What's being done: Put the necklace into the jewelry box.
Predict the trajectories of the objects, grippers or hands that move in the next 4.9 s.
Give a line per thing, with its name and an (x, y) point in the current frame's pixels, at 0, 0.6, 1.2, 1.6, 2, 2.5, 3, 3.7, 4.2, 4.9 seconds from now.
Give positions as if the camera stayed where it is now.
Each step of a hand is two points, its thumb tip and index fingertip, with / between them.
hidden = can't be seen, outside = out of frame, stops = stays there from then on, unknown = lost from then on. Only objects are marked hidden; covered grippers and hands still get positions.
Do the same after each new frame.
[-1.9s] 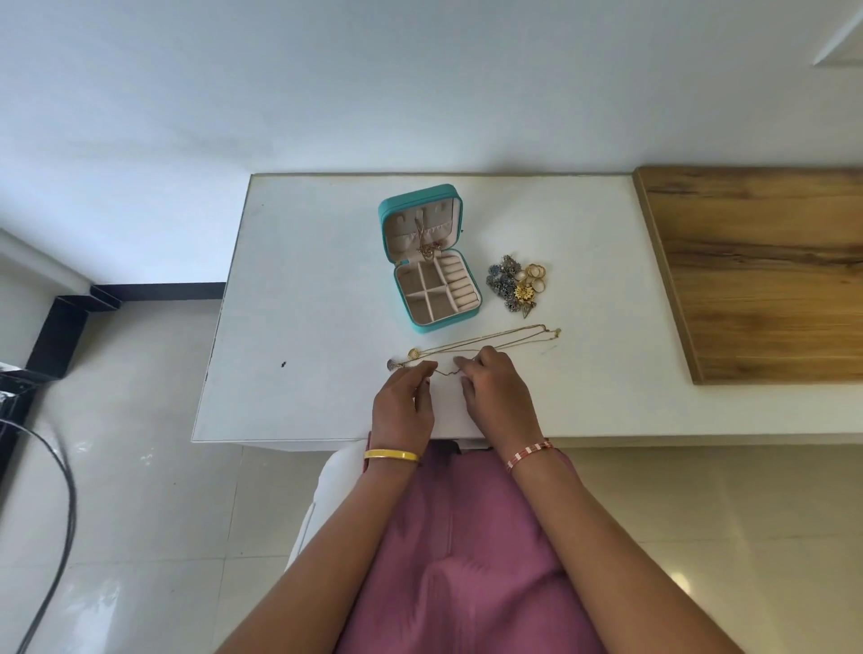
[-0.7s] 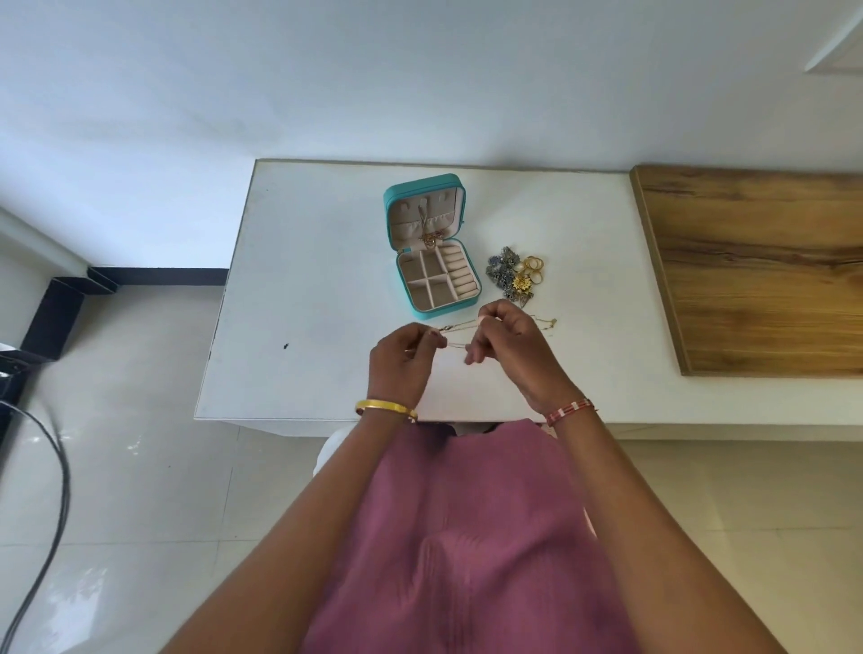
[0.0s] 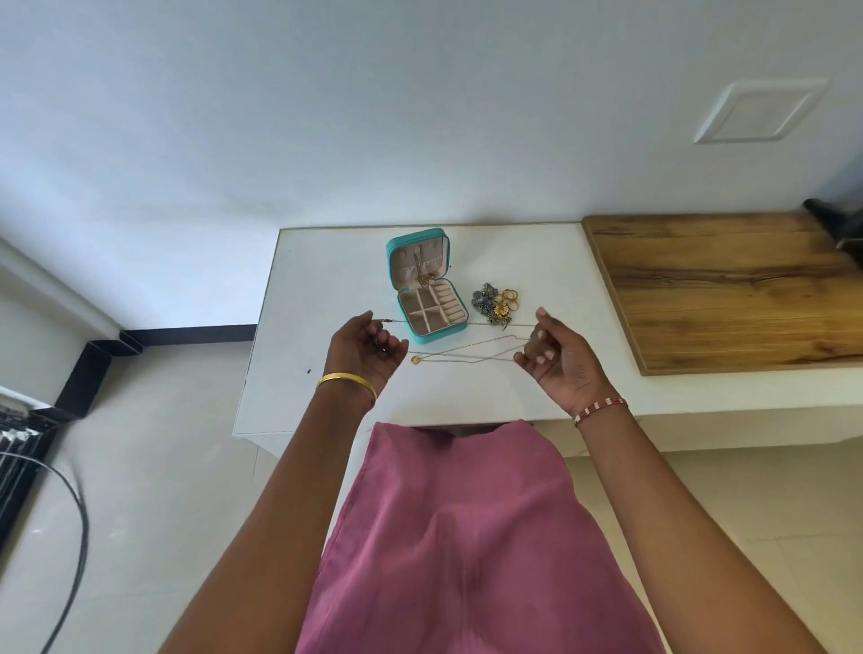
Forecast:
thin necklace with silver pendant: (452, 324) (475, 349) (457, 380) (470, 387) (456, 403) (459, 364) (428, 391) (438, 406) (434, 418) (443, 383)
left hand: (376, 315)/(377, 333) (440, 391)/(453, 403) (423, 336)/(438, 350) (424, 344)/(444, 354) (432, 342)/(455, 328) (492, 352)/(486, 349) (443, 337)/(467, 357) (444, 344)/(463, 369) (444, 346)/(464, 370) (426, 345)/(440, 330)
right hand: (533, 309)/(541, 332) (535, 293)/(519, 277) (507, 279)/(485, 229) (517, 267)/(491, 235) (488, 302)/(461, 250) (477, 324)/(429, 263) (501, 336)/(460, 298) (452, 397)/(436, 380) (454, 394)/(460, 406) (480, 396)/(473, 393)

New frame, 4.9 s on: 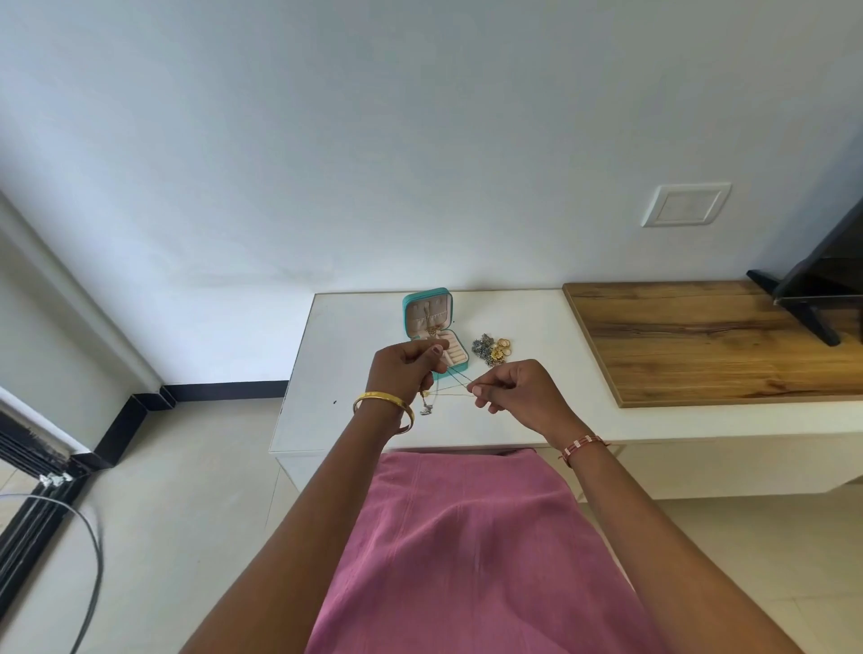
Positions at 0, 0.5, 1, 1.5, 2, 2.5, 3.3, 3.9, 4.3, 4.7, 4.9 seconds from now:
thin necklace with silver pendant: (446, 378) (440, 386) (457, 390) (464, 384) (461, 388) (456, 398) (457, 374) (445, 324) (441, 318) stops
left hand: (434, 347)/(444, 338) (442, 348)/(450, 334) (437, 342)/(445, 340) (445, 349)/(458, 358) (425, 331)/(427, 353) (431, 341)/(446, 345) (433, 332)/(444, 336) (431, 308)/(441, 313) (400, 311)/(407, 303) (411, 299)/(409, 291) (408, 299)/(410, 293)
right hand: (474, 388)/(469, 388) (444, 360)/(442, 358) (461, 363)/(464, 370) (462, 362)/(461, 369) (465, 360)/(472, 378) (471, 364)/(470, 380) (459, 331)/(459, 333) (451, 306)/(451, 308) (445, 312)/(446, 312) (441, 303)/(441, 304) (436, 300)/(437, 303)

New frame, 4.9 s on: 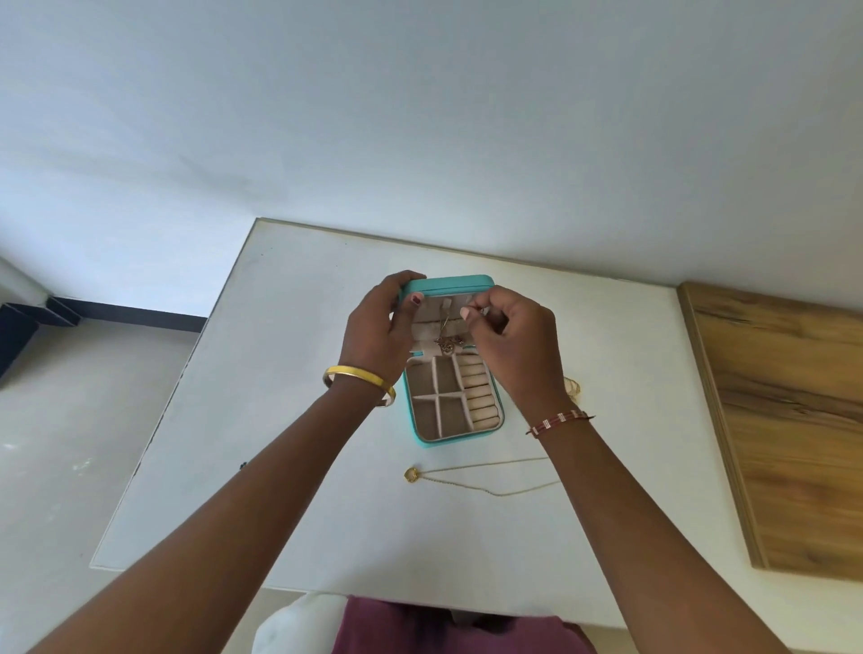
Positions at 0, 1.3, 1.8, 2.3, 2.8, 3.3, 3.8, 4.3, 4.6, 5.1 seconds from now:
left hand: (411, 290)/(419, 274) (408, 292)/(415, 272) (413, 293)/(419, 274) (417, 297)/(420, 278) (415, 294)/(423, 275) (417, 296)/(426, 277) (417, 296)/(425, 276) (415, 312)/(412, 284) (413, 354)/(394, 317) (462, 482)/(477, 469)
right hand: (467, 304)/(467, 307) (483, 292)/(477, 303) (488, 293)/(480, 303) (487, 318)/(491, 308) (488, 358)/(495, 340) (495, 352)/(493, 351) (482, 334)/(481, 331) (497, 355)/(490, 343) (532, 392)/(528, 382) (528, 502)/(522, 477)

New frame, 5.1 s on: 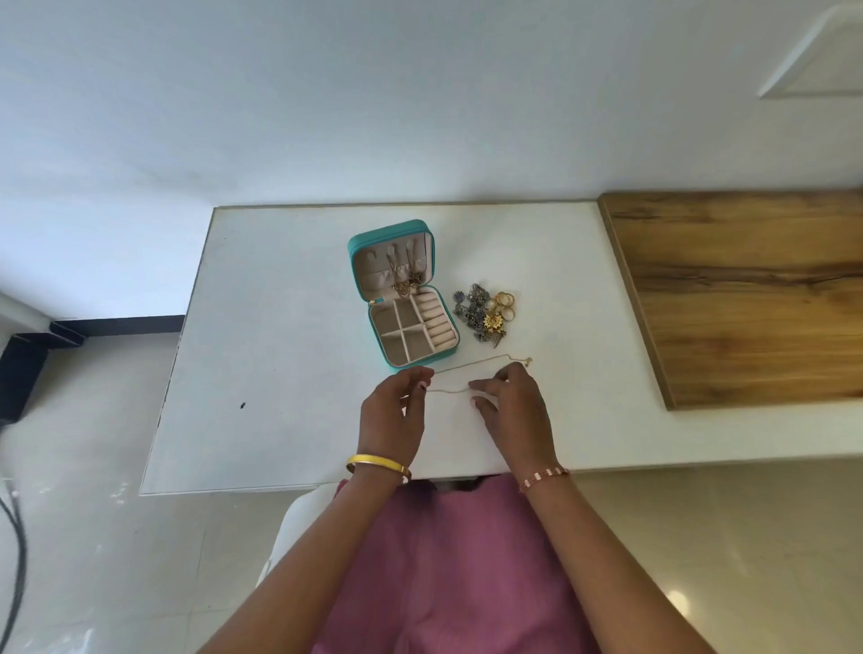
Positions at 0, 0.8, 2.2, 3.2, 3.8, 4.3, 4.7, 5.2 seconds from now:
gold necklace with gold pendant: (460, 378) (457, 380) (479, 438) (448, 508) (412, 588) (416, 600) (408, 465) (374, 495)
left hand: (416, 382)/(429, 370) (437, 393)/(459, 392) (314, 421)/(322, 451) (374, 490)/(401, 554) (337, 463)/(331, 542) (323, 473)/(341, 539) (359, 509)/(434, 487) (391, 485)/(426, 512)
right hand: (480, 394)/(474, 376) (474, 368)/(467, 377) (620, 434)/(642, 469) (521, 415)/(484, 334) (478, 439)/(452, 462) (527, 410)/(507, 525) (420, 520)/(314, 437) (347, 546)/(292, 429)

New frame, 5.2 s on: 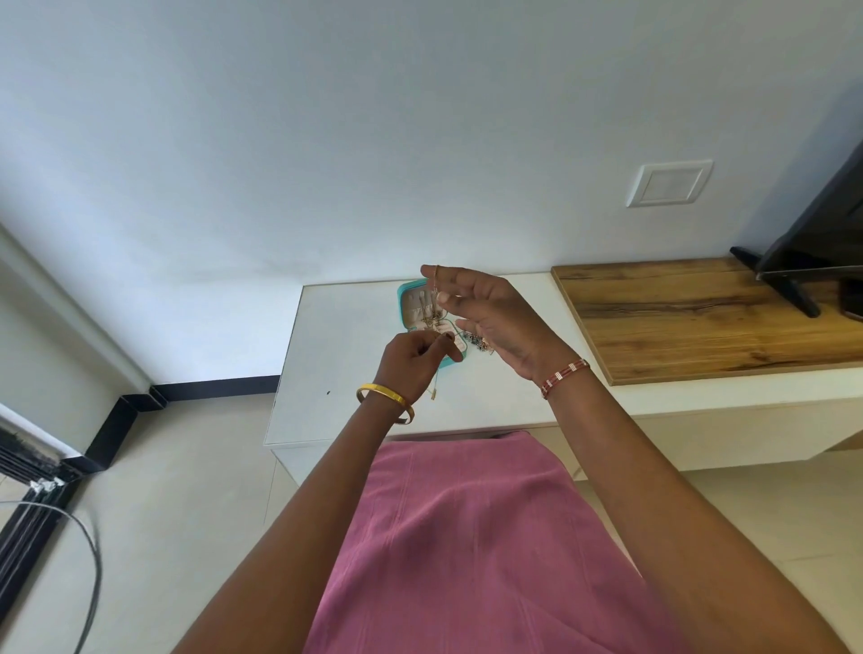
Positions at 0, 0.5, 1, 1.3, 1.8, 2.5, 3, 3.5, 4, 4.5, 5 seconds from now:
gold necklace with gold pendant: (437, 330) (429, 367) (435, 358) (433, 361) (444, 368) (434, 377) (435, 365) (445, 369) (447, 361) (449, 369) (460, 369)
left hand: (443, 331)/(457, 354) (429, 327)/(447, 346) (437, 326)/(453, 344) (435, 324)/(453, 338) (432, 330)/(445, 337) (422, 339)/(439, 319) (431, 339)/(444, 312) (436, 344)/(442, 318) (431, 345)/(437, 321) (426, 352)/(437, 354) (434, 334)/(452, 349)
right hand: (438, 297)/(422, 270) (472, 343)/(456, 335) (449, 357)/(435, 336) (438, 357)/(438, 360) (456, 348)/(453, 356) (452, 375)/(457, 378) (436, 349)/(433, 346) (449, 343)/(450, 351) (451, 332)/(451, 347) (452, 338)/(450, 349) (446, 336)/(447, 349)

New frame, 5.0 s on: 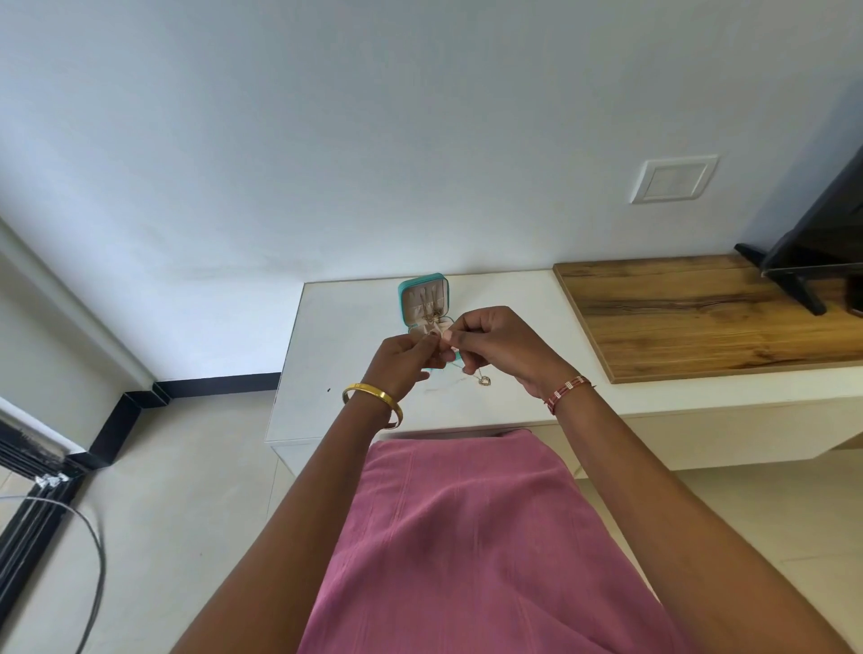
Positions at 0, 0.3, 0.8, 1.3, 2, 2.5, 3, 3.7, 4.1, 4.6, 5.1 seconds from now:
gold necklace with gold pendant: (458, 367) (445, 357) (437, 363) (435, 363) (431, 305) (432, 310) (407, 302) (411, 307) (416, 305) (416, 312) (416, 316)
left hand: (433, 331)/(451, 346) (417, 321)/(424, 348) (410, 318)/(409, 339) (419, 320)/(431, 338) (416, 297)/(426, 308) (397, 302)/(395, 295) stops
right hand: (444, 334)/(445, 346) (443, 334)/(452, 358) (454, 324)/(460, 341) (449, 331)/(444, 335) (439, 297)/(437, 298) (431, 301)/(430, 303) (404, 292)/(403, 294) (412, 288)/(414, 286) (418, 295)/(420, 292) (423, 317)/(425, 315) (422, 341)/(423, 332)

